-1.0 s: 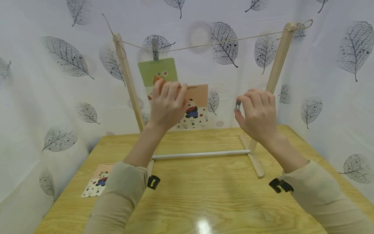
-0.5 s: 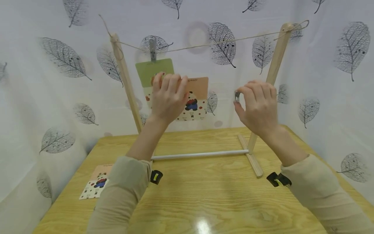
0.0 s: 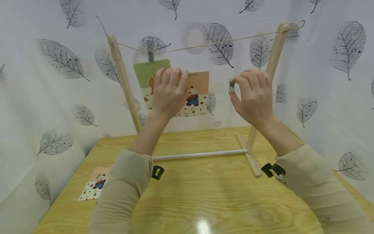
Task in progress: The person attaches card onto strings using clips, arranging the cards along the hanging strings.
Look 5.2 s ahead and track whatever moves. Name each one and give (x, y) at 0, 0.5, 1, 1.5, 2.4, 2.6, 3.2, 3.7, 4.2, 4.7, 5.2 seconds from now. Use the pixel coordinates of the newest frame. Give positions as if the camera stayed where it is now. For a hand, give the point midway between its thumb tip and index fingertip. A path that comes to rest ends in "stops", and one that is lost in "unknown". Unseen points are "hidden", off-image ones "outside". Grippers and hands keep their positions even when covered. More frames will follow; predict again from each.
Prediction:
peach panda card: (192, 95) (194, 91) (196, 87) (194, 85) (192, 83) (191, 82) (191, 82) (190, 79) (193, 79) stops
gray clothespin: (232, 86) (228, 80) (218, 69) (212, 57) (220, 45) (219, 47) (211, 50) (203, 53) (201, 55) (202, 54) (202, 51)
left hand: (187, 77) (189, 72) (190, 67) (188, 64) (187, 63) (186, 62) (184, 61) (183, 60) (187, 58) (189, 58) (190, 60)
right hand: (233, 84) (230, 76) (219, 64) (215, 53) (220, 40) (218, 42) (211, 45) (204, 47) (202, 50) (203, 49) (203, 46)

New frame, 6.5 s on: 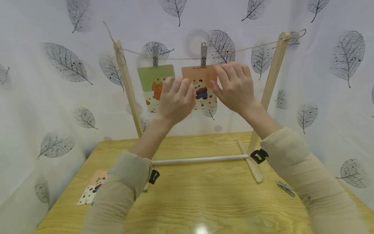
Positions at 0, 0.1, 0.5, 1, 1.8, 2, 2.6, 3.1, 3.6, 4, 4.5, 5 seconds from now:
peach panda card: (93, 187) (93, 187) (93, 187) (93, 187) (93, 187) (93, 187) (93, 187) (93, 187) (93, 187) (93, 187) (105, 176) (106, 175)
left hand: (191, 87) (189, 90) (172, 98) (150, 108) (121, 129) (113, 135) (102, 152) (103, 158) (106, 167) (106, 168) stops
right hand: (214, 72) (215, 76) (223, 90) (237, 104) (255, 125) (260, 131) (275, 148) (279, 171) (275, 180) (277, 186) (282, 186) (283, 186)

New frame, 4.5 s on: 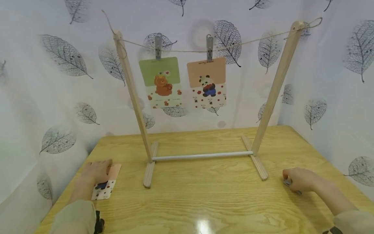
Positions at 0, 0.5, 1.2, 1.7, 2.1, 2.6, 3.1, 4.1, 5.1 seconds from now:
peach panda card: (105, 183) (105, 182) (106, 178) (107, 175) (110, 171) (114, 166) (124, 167) (164, 175) (191, 172)
gray clothespin: (291, 185) (292, 185) (289, 173) (289, 171) (287, 168) (285, 163) (283, 161) (280, 158) (265, 147)
left hand: (110, 168) (108, 168) (106, 163) (104, 159) (103, 159) (107, 152) (119, 152) (165, 155) (192, 152)
right hand: (288, 184) (290, 184) (289, 176) (288, 174) (284, 172) (282, 165) (278, 161) (276, 158) (260, 153)

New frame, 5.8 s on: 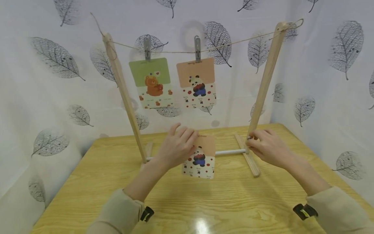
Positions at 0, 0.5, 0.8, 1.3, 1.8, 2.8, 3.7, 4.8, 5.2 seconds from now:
peach panda card: (199, 157) (210, 145) (217, 134) (224, 123) (231, 109) (233, 93) (237, 85) (237, 81) (235, 80)
gray clothespin: (250, 138) (253, 131) (259, 125) (266, 115) (270, 102) (272, 69) (268, 51) (266, 38) (261, 41)
left hand: (196, 139) (206, 126) (211, 115) (217, 104) (223, 90) (227, 73) (230, 63) (230, 59) (229, 58)
right hand: (248, 147) (251, 140) (256, 133) (263, 118) (269, 101) (277, 66) (271, 47) (274, 31) (268, 36)

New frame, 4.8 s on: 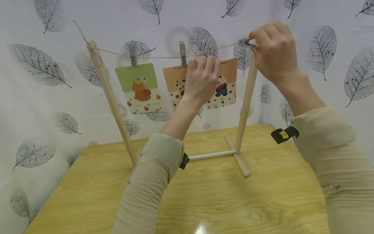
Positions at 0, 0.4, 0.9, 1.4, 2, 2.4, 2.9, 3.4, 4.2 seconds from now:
peach panda card: (221, 84) (220, 83) (219, 80) (220, 79) (220, 77) (222, 79) (221, 68) (221, 74) (222, 79)
gray clothespin: (246, 43) (242, 46) (235, 50) (234, 51) (234, 49) (235, 50) (229, 44) stops
left hand: (214, 63) (213, 63) (212, 59) (214, 57) (215, 56) (216, 58) (216, 62) (215, 70) (202, 88)
right hand: (253, 37) (248, 41) (243, 45) (242, 45) (240, 42) (237, 43) (233, 48) (231, 50) (230, 77)

